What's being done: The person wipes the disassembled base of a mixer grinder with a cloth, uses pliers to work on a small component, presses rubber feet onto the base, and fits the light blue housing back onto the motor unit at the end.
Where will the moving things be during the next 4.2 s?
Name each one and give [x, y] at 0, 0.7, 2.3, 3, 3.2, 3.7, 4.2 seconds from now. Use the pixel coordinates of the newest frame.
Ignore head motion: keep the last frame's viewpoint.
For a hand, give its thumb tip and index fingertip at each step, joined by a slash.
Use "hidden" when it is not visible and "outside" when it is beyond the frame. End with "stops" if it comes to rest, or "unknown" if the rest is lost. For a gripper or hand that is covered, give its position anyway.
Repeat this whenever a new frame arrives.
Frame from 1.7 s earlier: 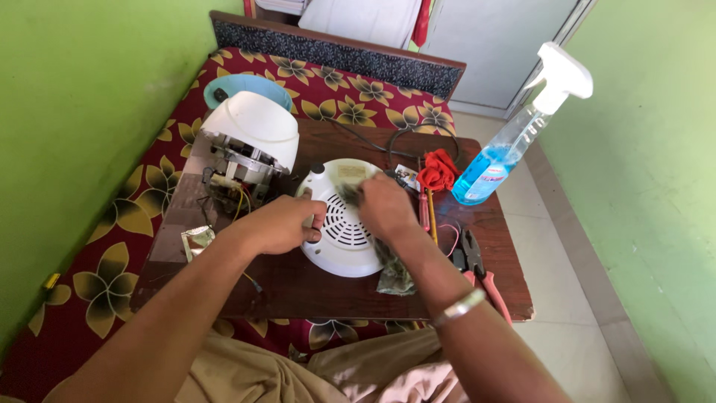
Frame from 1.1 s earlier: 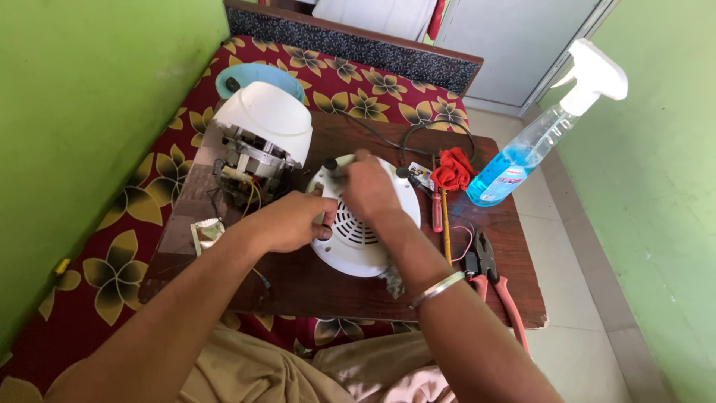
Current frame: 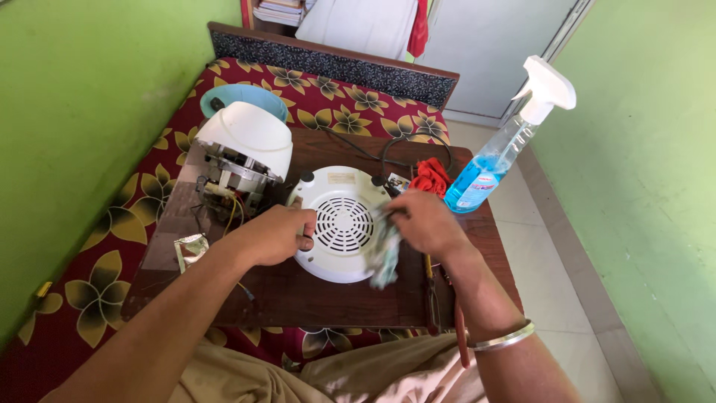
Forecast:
green and white patterned cloth: [385, 246] [429, 223] [464, 228] stops
left hand: [312, 245]/[306, 236] [311, 245]/[305, 236] outside [329, 348]/[345, 295] outside/[410, 341] [304, 245]/[291, 211] [326, 202]/[329, 192]
right hand: [395, 217]/[385, 210] [456, 201]/[457, 186] [374, 245]/[380, 238] [319, 196]/[323, 189] [334, 191]/[336, 186] [438, 248]/[440, 239] [436, 277]/[440, 255]

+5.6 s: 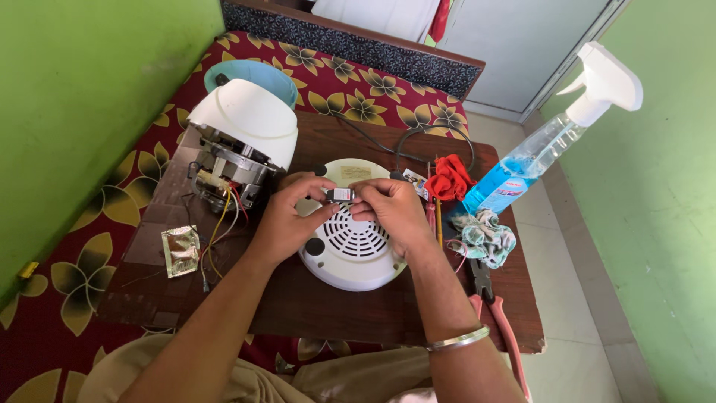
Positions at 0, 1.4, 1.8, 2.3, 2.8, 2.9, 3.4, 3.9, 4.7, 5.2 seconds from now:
pink-handled pliers: [490, 307] [490, 307] [490, 307] [490, 307] [505, 313] [506, 308] [498, 270] [507, 258] [392, 213] [396, 216]
small black overload switch with red button: [340, 195] [337, 199] [331, 195] [323, 189] [320, 190] [319, 191] [321, 190] [320, 192] [320, 190] [323, 195]
left hand: [336, 210]/[333, 187] [333, 203]/[329, 192] [322, 192]/[318, 185] [316, 191]/[315, 184] [321, 199]/[325, 181] [322, 201]/[325, 183] [328, 199]/[329, 183] [327, 200]/[330, 186] [328, 202]/[331, 179] [331, 206]/[339, 186]
right hand: [359, 186]/[349, 188] [350, 206]/[348, 201] [339, 206]/[335, 206] [443, 277]/[483, 274] [479, 275]/[480, 295] [492, 264]/[484, 293] [509, 278]/[482, 250] [525, 260]/[489, 252] [417, 232]/[387, 206] [418, 233]/[387, 207]

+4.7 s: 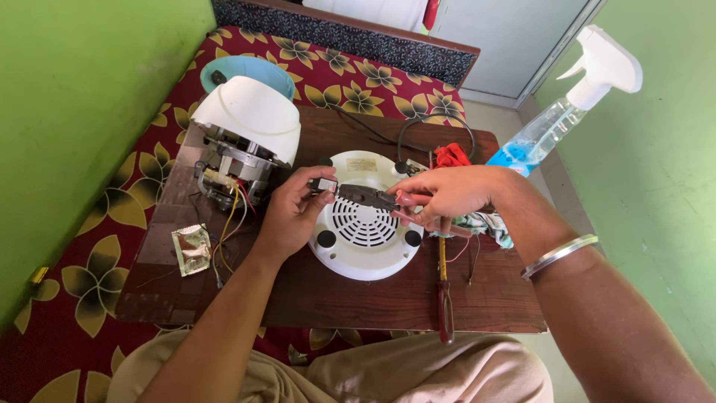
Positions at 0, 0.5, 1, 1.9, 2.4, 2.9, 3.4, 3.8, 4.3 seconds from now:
left hand: [331, 196]/[333, 173] [334, 199]/[341, 179] [335, 202]/[343, 181] [332, 199]/[340, 180] [333, 201]/[341, 184] [336, 201]/[345, 184] [322, 182]/[328, 181] [323, 187]/[324, 183] [324, 193]/[324, 177]
right hand: [420, 222]/[388, 197] [421, 222]/[389, 198] [416, 222]/[387, 201] [409, 223]/[385, 201] [406, 226]/[383, 203] [408, 226]/[384, 200] [418, 218]/[373, 192] [419, 214]/[370, 184] [419, 220]/[373, 185]

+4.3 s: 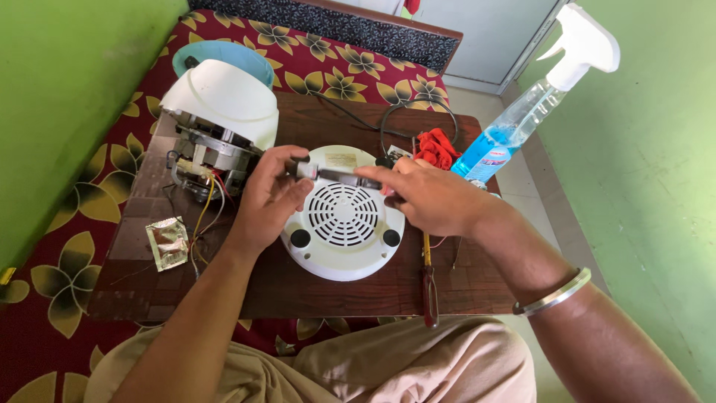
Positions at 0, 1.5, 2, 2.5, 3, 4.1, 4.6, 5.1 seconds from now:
pink-handled pliers: [378, 182] [348, 129] stops
right hand: [405, 206]/[357, 171] [336, 133]/[338, 135] [338, 166]/[330, 169] [331, 174]/[325, 170] [327, 174]/[322, 172] stops

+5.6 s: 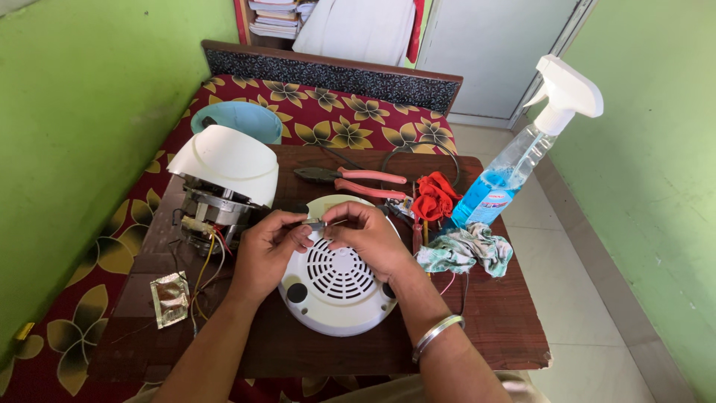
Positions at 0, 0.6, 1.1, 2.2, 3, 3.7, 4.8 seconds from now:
white round vented mixer base: [339, 265] [339, 265] [339, 265] [346, 241] [324, 242] [329, 238] [329, 233]
small black overload switch with red button: [313, 225] [312, 222] [294, 212] [265, 211] hidden hidden hidden
left hand: [306, 230]/[307, 221] [306, 229]/[306, 220] [291, 220]/[286, 206] [265, 216]/[257, 204] [270, 223]/[276, 199] [271, 223]/[274, 199] [258, 214]/[271, 195]
right hand: [328, 227]/[324, 217] [328, 225]/[324, 221] [336, 221]/[329, 217] [313, 273]/[322, 255] [295, 307]/[300, 275] [308, 311]/[309, 280] [342, 249]/[331, 245]

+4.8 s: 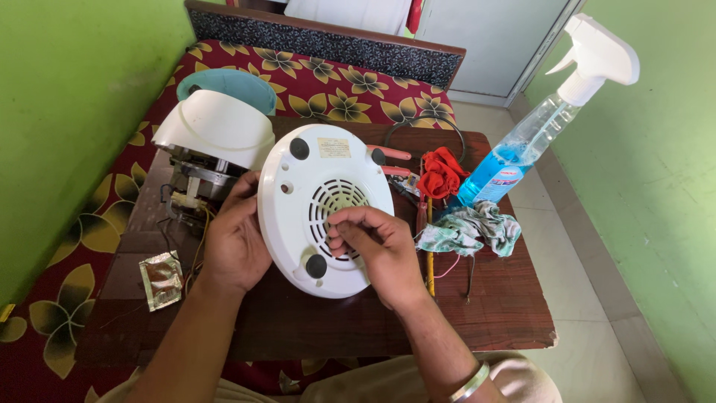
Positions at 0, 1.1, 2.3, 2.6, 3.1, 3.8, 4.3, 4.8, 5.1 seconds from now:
white round vented mixer base: [329, 210] [344, 217] [348, 219] [345, 216] [343, 218] [344, 211] [333, 213] stops
green and white patterned cloth: [472, 231] [353, 182] [298, 218] [380, 196] [447, 227] stops
left hand: [254, 189]/[267, 170] [283, 187]/[297, 190] [284, 200]/[291, 187] [277, 185]/[295, 188] [277, 183]/[294, 186] [291, 203]/[293, 176] [282, 198]/[278, 179] [274, 201]/[282, 173] [272, 198]/[280, 172]
right hand: [343, 227]/[331, 223] [363, 173]/[361, 164] [298, 203]/[301, 200] [388, 175]/[392, 177] [392, 177]/[389, 171] [323, 212]/[350, 170] [315, 218]/[338, 178] stops

